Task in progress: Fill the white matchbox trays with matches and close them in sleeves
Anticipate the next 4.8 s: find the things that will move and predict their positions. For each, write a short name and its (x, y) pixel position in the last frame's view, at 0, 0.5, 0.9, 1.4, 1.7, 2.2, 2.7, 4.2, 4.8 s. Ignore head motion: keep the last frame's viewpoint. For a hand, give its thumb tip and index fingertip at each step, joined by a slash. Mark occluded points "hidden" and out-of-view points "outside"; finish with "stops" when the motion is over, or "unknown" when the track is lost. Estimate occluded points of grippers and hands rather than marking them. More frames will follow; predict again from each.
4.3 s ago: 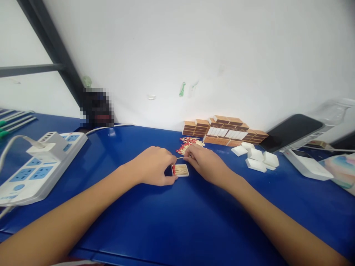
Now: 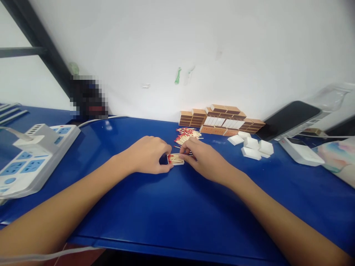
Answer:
white matchbox tray: (176, 159) (175, 160) (174, 160) (174, 159) (175, 161) (176, 159) (178, 154) (175, 152) hidden
brown matchbox sleeve: (254, 121) (254, 121) (254, 121) (254, 121) (254, 121) (254, 121) hidden (179, 148) (178, 109)
left hand: (171, 165)/(164, 161) (170, 165)/(164, 160) (171, 165)/(163, 160) (170, 165)/(163, 161) (170, 165)/(163, 161) (173, 164)/(168, 160) (174, 159)/(169, 155) (183, 161)/(177, 145) (174, 117)/(174, 111)
right hand: (181, 155)/(183, 157) (183, 153)/(182, 153) (178, 156)/(180, 160) (179, 157)/(178, 161) (180, 156)/(179, 163) (271, 112)/(270, 119) unknown

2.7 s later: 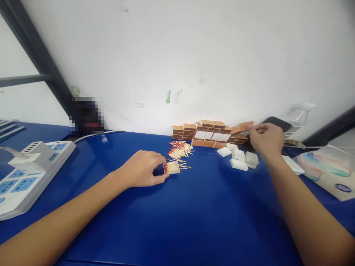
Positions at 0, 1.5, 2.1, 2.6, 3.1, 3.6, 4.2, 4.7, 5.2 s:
brown matchbox sleeve: hidden (171, 163) (171, 126) (179, 125) stops
white matchbox tray: (239, 154) (239, 154) (239, 154) (239, 154) (239, 154) (239, 154) (207, 151) (177, 182) (177, 181)
left hand: (167, 174)/(163, 169) (175, 175)/(170, 159) (168, 133)/(167, 127) (176, 132)/(174, 129) (162, 160)/(161, 156) (165, 165)/(161, 162) (173, 175)/(171, 164) (173, 191)/(170, 178) (172, 188)/(169, 178)

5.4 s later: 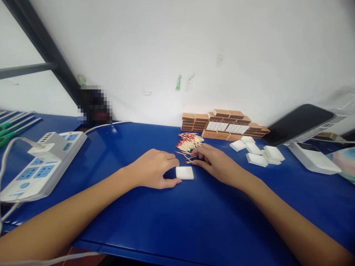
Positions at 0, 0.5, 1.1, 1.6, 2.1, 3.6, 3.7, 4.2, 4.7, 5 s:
small bunch of matches: (190, 162) (192, 162) (183, 170) hidden hidden hidden hidden hidden hidden hidden
red-tipped match: hidden hidden hidden (188, 157) (185, 166) hidden hidden hidden hidden hidden
red-tipped match: hidden hidden hidden hidden hidden (184, 152) (184, 150) (184, 156) (181, 172) (181, 174)
right hand: (193, 160)/(193, 159) (196, 161)/(197, 163) (190, 170)/(190, 173) (193, 161)/(194, 164) (190, 164)/(193, 169) (188, 152)/(190, 155) (185, 151)/(187, 155) (187, 157)/(190, 161) (186, 170)/(187, 174) (184, 170)/(186, 176)

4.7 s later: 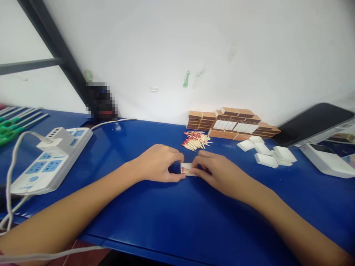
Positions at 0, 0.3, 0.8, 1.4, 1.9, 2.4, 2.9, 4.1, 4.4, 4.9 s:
small bunch of matches: hidden hidden (191, 144) (194, 157) (195, 156) (187, 167) (187, 168) hidden hidden hidden
small bunch of matches: hidden hidden hidden hidden hidden hidden hidden (194, 157) (195, 158) (186, 166)
right hand: (193, 168)/(194, 172) (191, 168)/(193, 175) (190, 147)/(193, 147) (197, 156)/(201, 159) (199, 156)/(203, 159) (194, 166)/(194, 165) (196, 165)/(196, 166) (199, 158)/(201, 158) (199, 157)/(202, 160) (192, 166)/(194, 166)

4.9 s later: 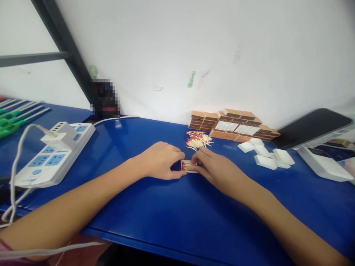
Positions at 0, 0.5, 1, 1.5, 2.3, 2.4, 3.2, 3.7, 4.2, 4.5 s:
small bunch of matches: hidden hidden hidden (191, 147) (194, 156) (194, 156) (190, 165) (190, 166) hidden hidden
right hand: (194, 165)/(196, 166) (197, 166)/(199, 169) (196, 158)/(198, 161) (193, 147)/(197, 151) (196, 157)/(201, 161) (197, 157)/(202, 162) (195, 168)/(197, 167) (199, 166)/(201, 171) (194, 165)/(192, 169) (194, 166)/(189, 171)

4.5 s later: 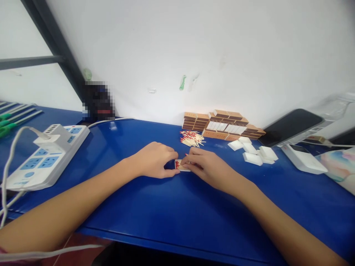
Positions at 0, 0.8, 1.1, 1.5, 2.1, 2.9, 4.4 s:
white matchbox tray: (183, 165) (183, 163) (182, 163) (182, 165) (183, 164) (185, 163) (183, 140)
brown matchbox sleeve: (256, 129) (256, 129) (256, 129) (256, 129) (256, 129) (251, 127) (201, 137)
red-tipped match: hidden (191, 154) (182, 162) hidden hidden hidden hidden
left hand: (178, 171)/(173, 164) (179, 169)/(174, 162) (179, 169)/(173, 161) (179, 170)/(173, 164) (178, 170)/(174, 163) (180, 168)/(176, 163) (179, 148)/(178, 138)
right hand: (187, 164)/(182, 169) (195, 154)/(197, 158) (187, 162)/(187, 163) (184, 163)/(186, 165) (188, 160)/(185, 164) (251, 126)/(253, 131) (207, 135)/(211, 150)

